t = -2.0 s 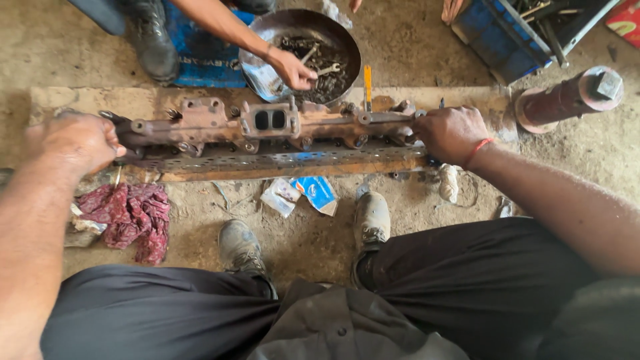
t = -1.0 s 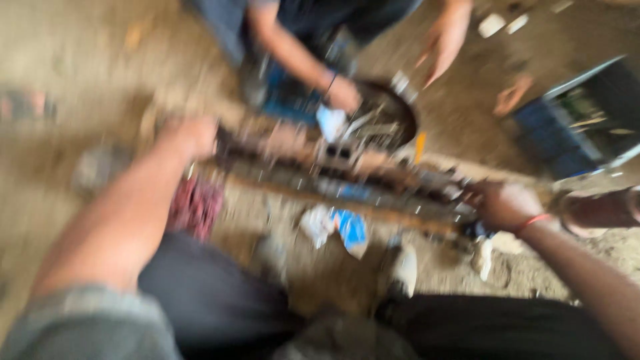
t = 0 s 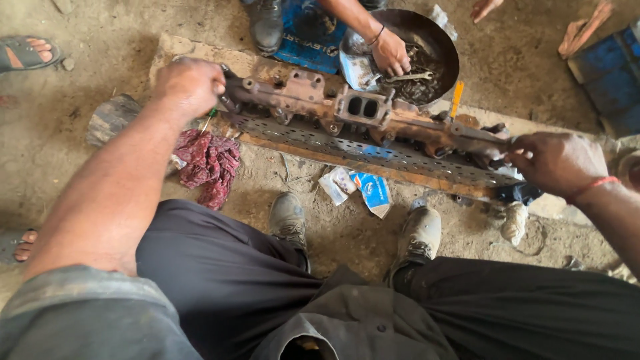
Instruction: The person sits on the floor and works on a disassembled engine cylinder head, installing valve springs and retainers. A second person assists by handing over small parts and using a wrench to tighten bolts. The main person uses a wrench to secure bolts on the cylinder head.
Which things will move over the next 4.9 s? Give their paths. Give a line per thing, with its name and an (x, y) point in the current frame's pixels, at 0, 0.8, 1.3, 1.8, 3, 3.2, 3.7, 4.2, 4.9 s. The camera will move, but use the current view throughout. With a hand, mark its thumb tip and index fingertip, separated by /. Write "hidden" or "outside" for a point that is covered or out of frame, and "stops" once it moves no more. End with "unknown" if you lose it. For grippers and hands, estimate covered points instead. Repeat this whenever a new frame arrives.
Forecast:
left hand: (218, 90)/(219, 89) (272, 78)/(271, 73) (272, 78)/(265, 75) (246, 78)/(236, 71) (250, 91)/(239, 81) (246, 93)/(230, 75) (252, 88)/(230, 70) (251, 88)/(231, 72) (190, 39)/(176, 42)
right hand: (507, 159)/(511, 149) (507, 157)/(511, 142) (505, 157)/(508, 143) (508, 157)/(507, 144) (525, 144)/(523, 123) (508, 160)/(507, 137) (500, 154)/(509, 128) (496, 160)/(496, 130) (505, 161)/(505, 132)

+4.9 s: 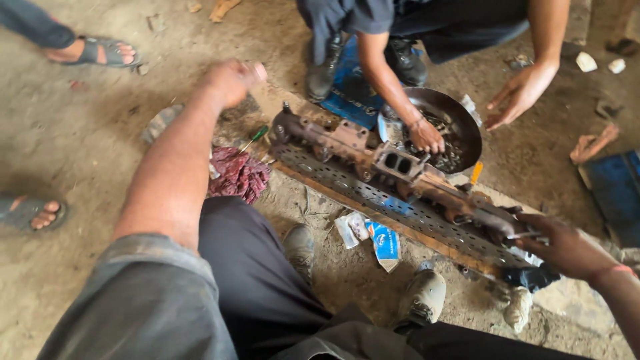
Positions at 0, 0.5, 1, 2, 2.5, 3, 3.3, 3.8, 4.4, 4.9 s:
left hand: (261, 75)/(246, 74) (257, 112)/(247, 91) (271, 133)/(272, 124) (284, 125)/(272, 116) (275, 132)/(265, 123) (250, 143)/(243, 131) (248, 139)/(242, 125) (254, 136)/(245, 124) (253, 137)/(248, 123) (254, 137)/(244, 127)

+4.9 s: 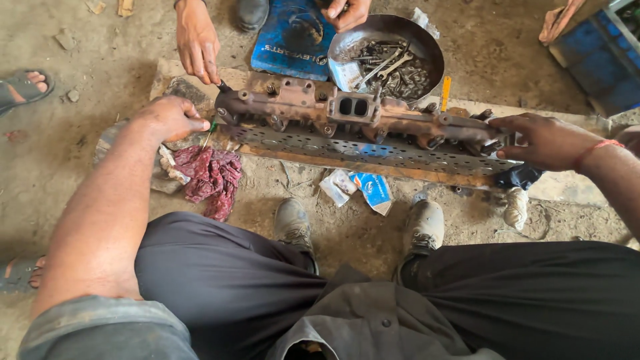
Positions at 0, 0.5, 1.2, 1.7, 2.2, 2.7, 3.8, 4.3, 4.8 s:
handful of small metal nuts: hidden hidden hidden hidden (314, 63) (408, 106) (408, 111) hidden hidden
left hand: (208, 129)/(194, 122) (208, 129)/(193, 123) (235, 62)/(239, 82) (260, 10)/(297, 21) (293, 46)/(316, 37) (371, 71)/(419, 76) (398, 99)/(412, 97) (417, 75)/(426, 79) (426, 92)/(434, 91)
right hand: (497, 156)/(492, 121) (496, 156)/(491, 121) (495, 154)/(490, 124) (496, 156)/(485, 125) (491, 148)/(486, 122) (420, 120)/(420, 103) (492, 113)/(487, 109) unknown

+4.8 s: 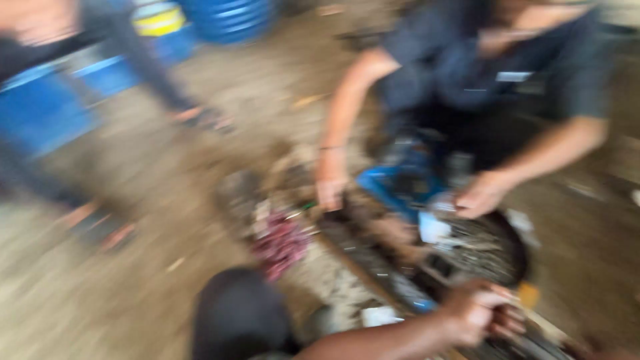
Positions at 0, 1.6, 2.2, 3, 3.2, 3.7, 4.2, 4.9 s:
left hand: (513, 293)/(521, 295) (522, 323)/(535, 329) (486, 327)/(497, 327) (498, 336)/(498, 338) (498, 340)/(498, 340) (495, 335)/(492, 349) (517, 356)/outside (500, 342)/(494, 352)

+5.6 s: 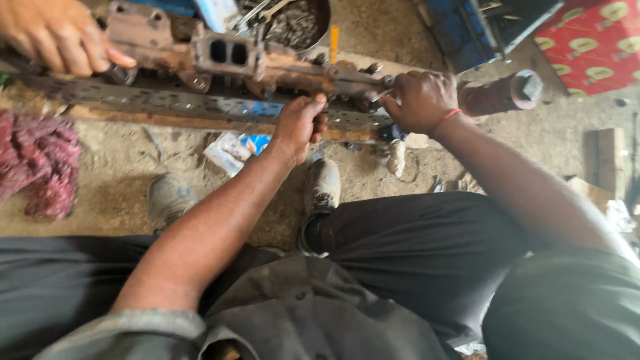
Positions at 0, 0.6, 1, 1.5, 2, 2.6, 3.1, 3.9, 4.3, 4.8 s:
left hand: (321, 97)/(321, 108) (307, 98)/(323, 107) (311, 100)/(324, 105) (316, 107)/(322, 102) (329, 105)/(326, 107) (330, 107)/(327, 111) (333, 108)/(329, 111) (339, 111)/(336, 114) (343, 111)/(340, 113) (344, 111)/(340, 115)

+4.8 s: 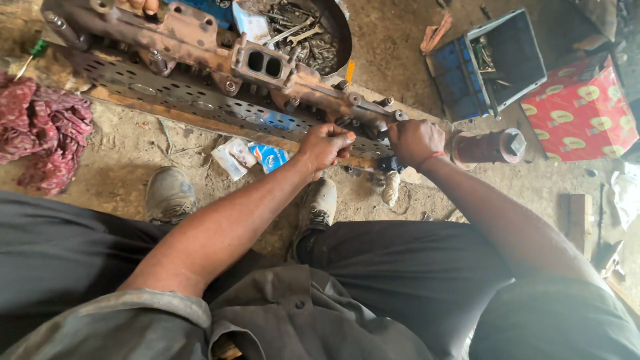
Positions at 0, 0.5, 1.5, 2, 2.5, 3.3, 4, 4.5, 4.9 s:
left hand: (353, 136)/(349, 139) (349, 134)/(345, 137) (345, 136)/(341, 139) (347, 136)/(343, 139) (349, 129)/(344, 137) (324, 142)/(326, 131) stops
right hand: (388, 127)/(397, 137) (387, 128)/(399, 134) (389, 131)/(396, 134) (387, 130)/(398, 136) (349, 137)/(349, 124) (349, 93)/(347, 89) (348, 93)/(345, 89) (342, 89)/(346, 83) (338, 87)/(354, 92)

